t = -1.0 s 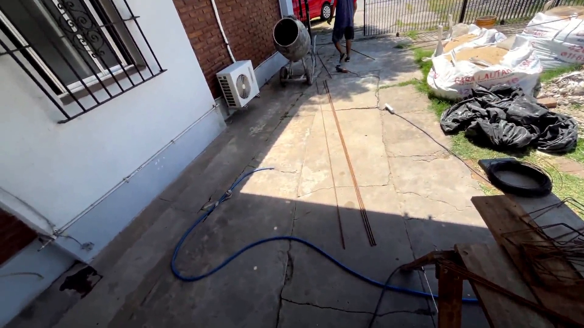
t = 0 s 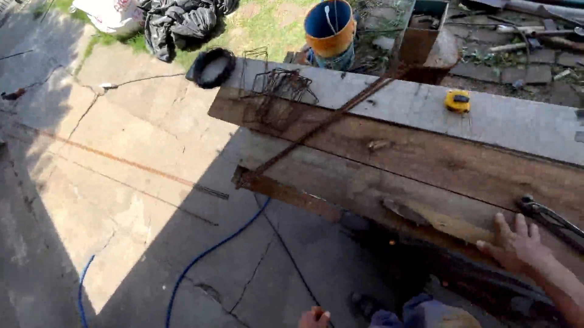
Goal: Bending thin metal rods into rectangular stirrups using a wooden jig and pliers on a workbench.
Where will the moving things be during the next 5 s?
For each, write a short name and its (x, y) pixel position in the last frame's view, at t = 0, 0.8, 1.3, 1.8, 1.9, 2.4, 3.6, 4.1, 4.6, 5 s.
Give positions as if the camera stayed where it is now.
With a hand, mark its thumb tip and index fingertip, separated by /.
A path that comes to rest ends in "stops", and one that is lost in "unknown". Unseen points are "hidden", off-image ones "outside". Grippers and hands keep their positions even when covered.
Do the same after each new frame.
long steel pincer pliers: (557, 221) (557, 221) (557, 221) (557, 221) (557, 221) (557, 221) (557, 221) (555, 243) (554, 241) outside
thin rusty metal rod: hidden hidden hidden (339, 117) (352, 136) (409, 224) (382, 219) (382, 221) (385, 218) (379, 219)

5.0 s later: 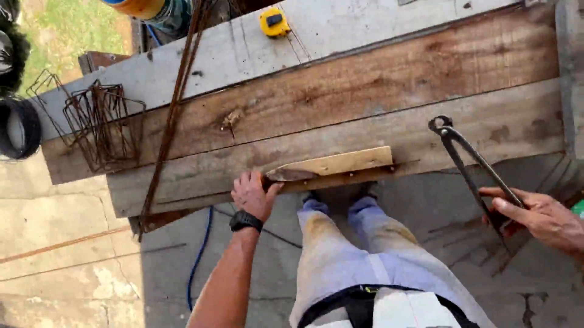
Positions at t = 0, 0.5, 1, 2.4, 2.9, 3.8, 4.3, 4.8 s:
long steel pincer pliers: (474, 173) (468, 204) (474, 201) (462, 176) (429, 211) (366, 211) (406, 224) (481, 163)
thin rusty metal rod: (285, 184) (283, 182) (281, 185) (283, 184) (283, 180) (281, 182) (279, 184) (363, 160)
left hand: (281, 185)/(262, 185) (281, 182)/(263, 183) (279, 183)/(262, 184) (274, 184)/(260, 182) (277, 180)/(261, 180) (279, 184)/(262, 178) (277, 184)/(264, 186) (322, 200)/(316, 213)
right hand: (493, 201)/(479, 194) (489, 229)/(474, 223) (492, 220)/(485, 228) (479, 179)/(502, 196) (439, 254)/(437, 249) (333, 230)/(337, 231) (396, 253)/(389, 260) (469, 215)/(447, 189)

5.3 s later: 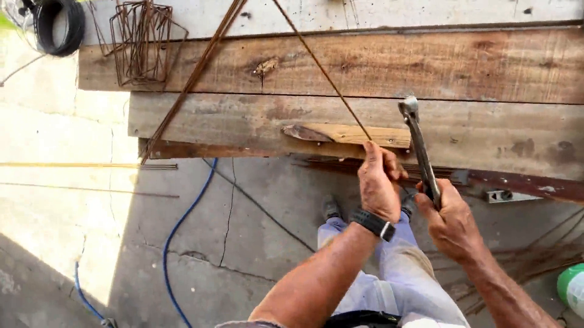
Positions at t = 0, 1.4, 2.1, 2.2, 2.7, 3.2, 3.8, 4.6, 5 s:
long steel pincer pliers: (422, 155) hidden (514, 161) (495, 176) (471, 179) (470, 182) (413, 208) (379, 201) (382, 202)
thin rusty metal rod: (333, 85) (447, 157) (448, 158) (449, 157) (443, 158) (444, 162) (425, 189) (398, 201) (399, 201)
left hand: (366, 144)/(390, 165) (316, 152)/(318, 161) (316, 148)/(321, 162) stops

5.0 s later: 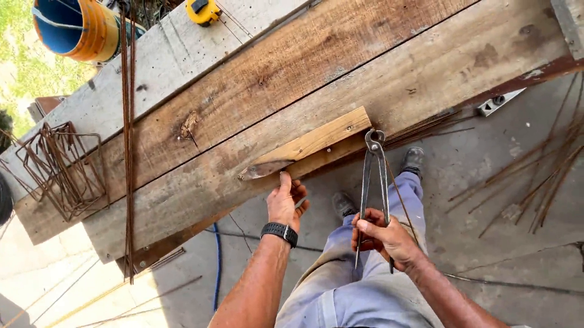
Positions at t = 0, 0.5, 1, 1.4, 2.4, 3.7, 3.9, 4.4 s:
long steel pincer pliers: (375, 190) (428, 175) (444, 168) (465, 151) (388, 77) (460, 121) stops
thin rusty metal rod: (391, 178) (393, 171) (398, 166) (390, 156) (371, 127) (364, 132) stops
left hand: (285, 172)/(297, 183) (282, 173)/(302, 182) (285, 175)/(297, 186) (280, 178)/(295, 195) (331, 159)/(345, 172) (328, 151)/(348, 161) stops
right hand: (358, 224)/(353, 218) (415, 207)/(418, 209) (430, 203)/(434, 204) (461, 199)/(466, 199) (408, 105)/(422, 88) (492, 112)/(475, 131) (493, 110)/(473, 129) (491, 108)/(478, 127)

